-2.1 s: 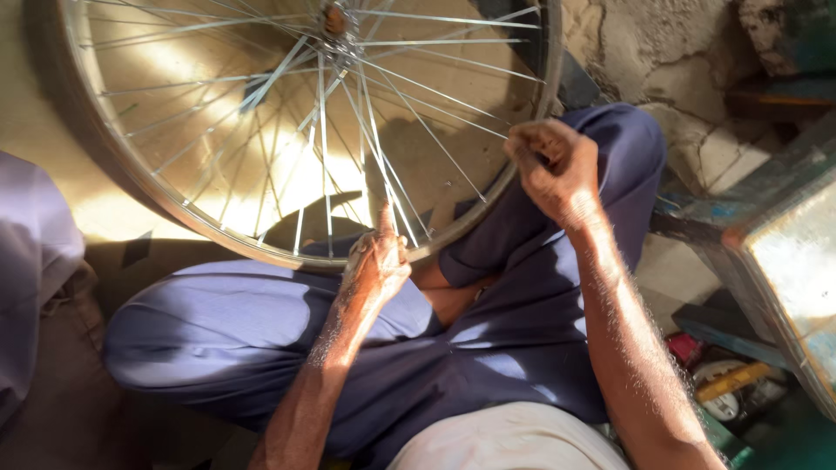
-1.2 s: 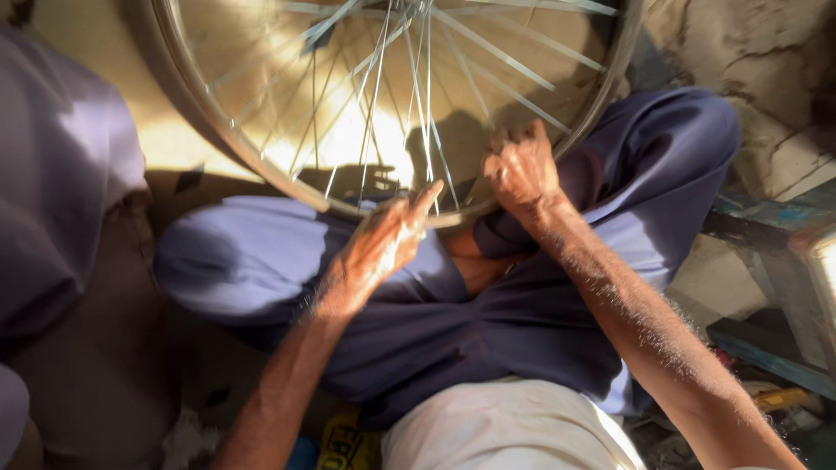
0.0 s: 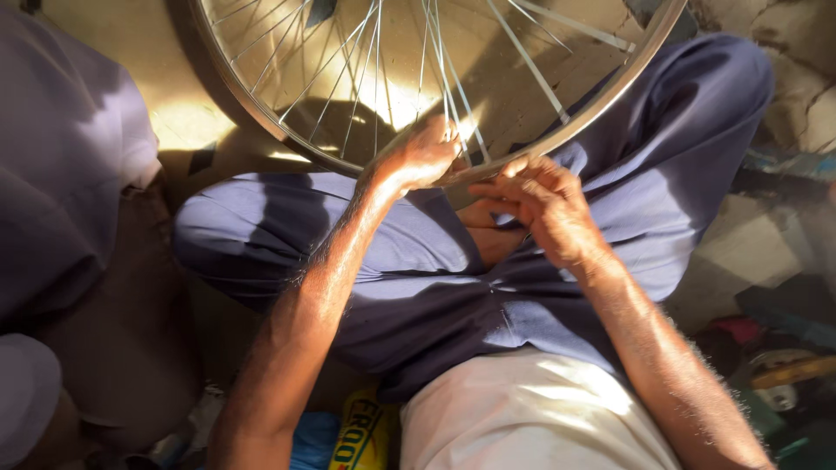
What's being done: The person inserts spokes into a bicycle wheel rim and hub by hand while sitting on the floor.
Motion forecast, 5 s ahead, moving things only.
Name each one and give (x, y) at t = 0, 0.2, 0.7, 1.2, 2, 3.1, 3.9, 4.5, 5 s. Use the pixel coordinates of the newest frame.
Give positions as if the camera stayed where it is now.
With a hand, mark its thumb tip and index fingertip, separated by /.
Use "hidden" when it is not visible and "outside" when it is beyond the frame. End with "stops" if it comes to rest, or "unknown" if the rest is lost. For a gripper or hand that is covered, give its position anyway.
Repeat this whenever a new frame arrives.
spoked metal bicycle wheel: (418, 26) (425, 29) outside outside outside outside outside outside outside
left hand: (453, 141)/(446, 151) (497, 126)/(484, 144) (614, 24)/outside (598, 37)/outside (593, 38)/outside (536, 103)/(535, 48) (492, 125)/(498, 104) (518, 111)/(507, 101) (529, 104)/(516, 96)
right hand: (513, 176)/(503, 177) (562, 167)/(555, 167) (611, 142)/(613, 126) (593, 91)/(604, 73) (578, 86)/(605, 70) (555, 126)/(581, 136) (501, 158)/(497, 158) (509, 151)/(509, 142) (518, 150)/(531, 146)

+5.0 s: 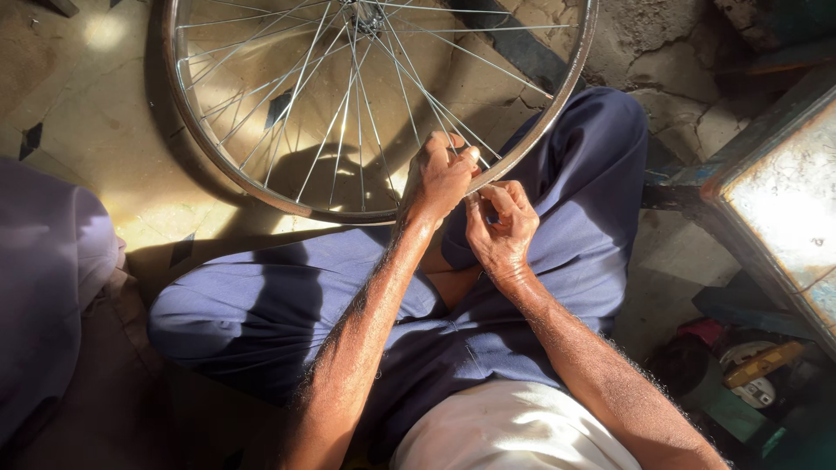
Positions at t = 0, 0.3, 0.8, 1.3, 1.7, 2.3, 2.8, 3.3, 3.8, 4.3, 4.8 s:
left hand: (473, 152)/(460, 146) (473, 159)/(462, 150) (473, 155)/(464, 153) (458, 152)/(464, 152) (457, 149)/(462, 145) (454, 154)/(461, 149) stops

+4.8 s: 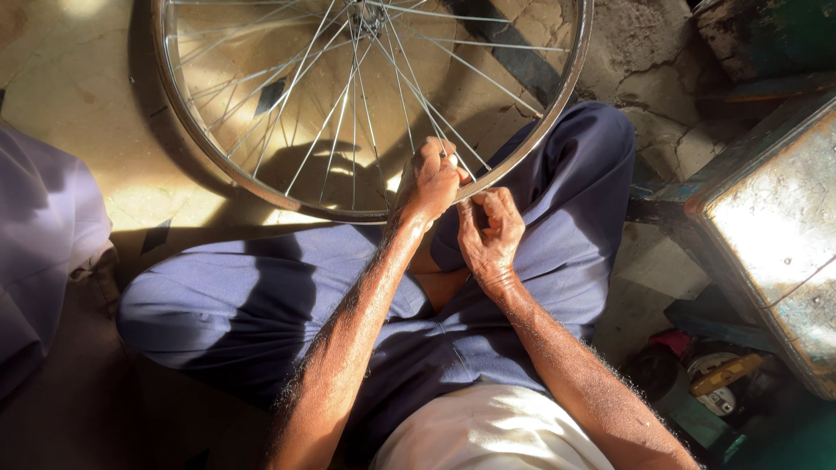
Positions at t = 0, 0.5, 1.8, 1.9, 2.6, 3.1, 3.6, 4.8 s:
spoked metal bicycle wheel: (367, 23) (356, 46) (379, 73) (390, 71) (344, 55) (331, 38) (338, 18) (446, 1)
left hand: (449, 155)/(453, 151) (443, 158)/(434, 164) (446, 89)/(391, 120) (458, 76)/(397, 113) (428, 100)/(377, 120) (418, 110)/(373, 126) (421, 108)/(377, 126) (449, 88)/(397, 117)
right hand: (457, 200)/(468, 200) (439, 247)/(435, 234) (509, 191)/(509, 190) (508, 174)/(513, 154) (480, 146)/(513, 130) (464, 153)/(523, 114) (469, 151)/(505, 117) (529, 159)/(532, 147)

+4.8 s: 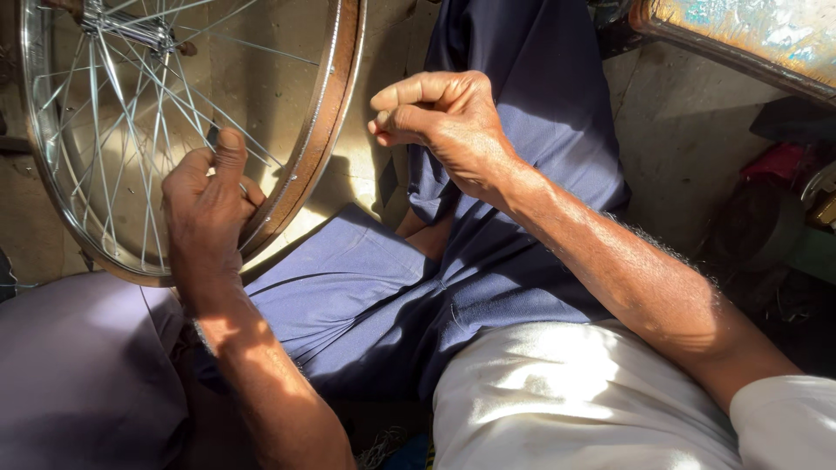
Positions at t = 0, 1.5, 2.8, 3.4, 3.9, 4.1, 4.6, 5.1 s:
spoked metal bicycle wheel: (163, 52) (166, 59) (161, 60) (162, 58) (158, 94) (195, 121) (217, 150) (213, 145)
left hand: (228, 130)/(246, 166) (244, 126)/(253, 161) (253, 126)/(260, 162) (257, 128)/(263, 159) (317, 166)/(279, 187) (322, 177)/(251, 169) (340, 186)/(339, 191) (335, 163)/(343, 160)
right hand: (387, 113)/(377, 102) (345, 140)/(336, 118) (355, 123)/(342, 112) (341, 126)/(346, 93) (363, 164)/(362, 146) (379, 184)/(372, 151) stops

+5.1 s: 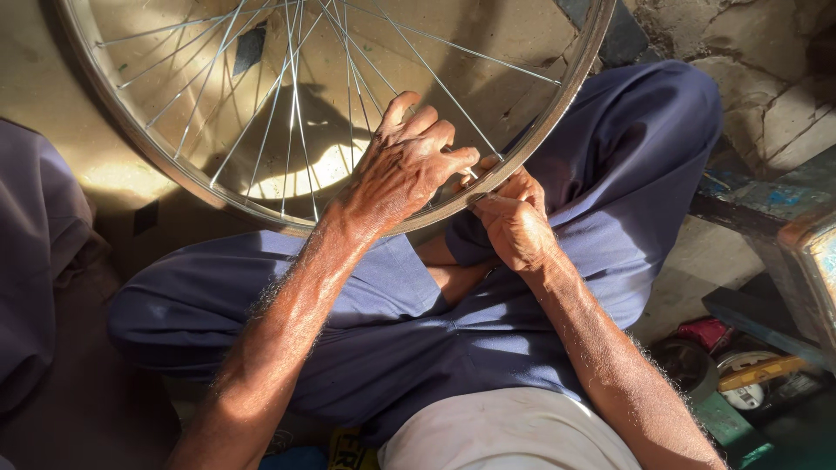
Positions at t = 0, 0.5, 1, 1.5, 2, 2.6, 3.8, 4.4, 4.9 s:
spoked metal bicycle wheel: (327, 26) (327, 27) (321, 37) (327, 39) (326, 41) (327, 42) outside outside outside
left hand: (461, 160)/(468, 161) (449, 160)/(456, 164) (447, 158)/(454, 165) (448, 159)/(451, 167) (448, 159)/(449, 167) (448, 158)/(450, 167) (460, 185)/(467, 188) (466, 198)/(467, 185) (457, 192)/(465, 184)

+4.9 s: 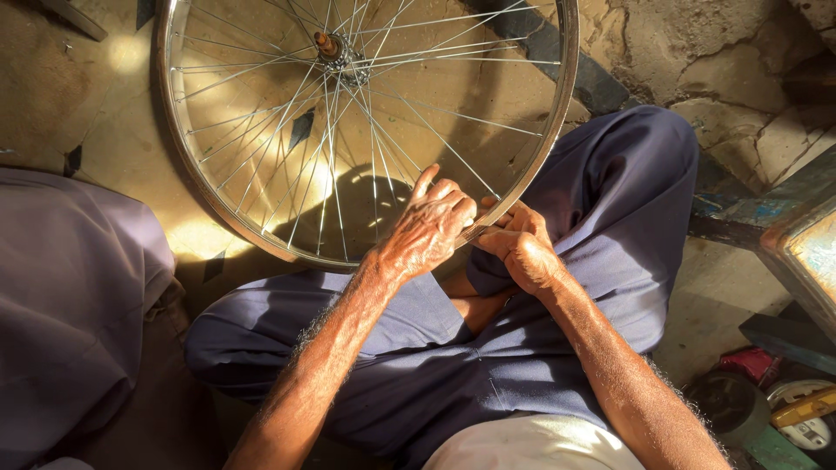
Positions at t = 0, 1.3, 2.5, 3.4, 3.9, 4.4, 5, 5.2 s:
spoked metal bicycle wheel: (347, 68) (346, 64) (344, 77) (344, 64) (355, 63) (361, 55) (338, 26) (335, 26)
left hand: (463, 223)/(469, 215) (471, 229)/(471, 222) (475, 224)/(474, 223) (462, 218)/(476, 208) (477, 226)/(482, 224) (466, 224)/(467, 224) (418, 204)/(403, 210) (414, 155)/(402, 162)
right hand: (489, 237)/(485, 199) (493, 246)/(486, 199) (493, 221)/(486, 203) (501, 236)/(494, 189) (505, 227)/(503, 184) (520, 237)/(525, 242) (379, 72)/(388, 3) (383, 54)/(388, 45)

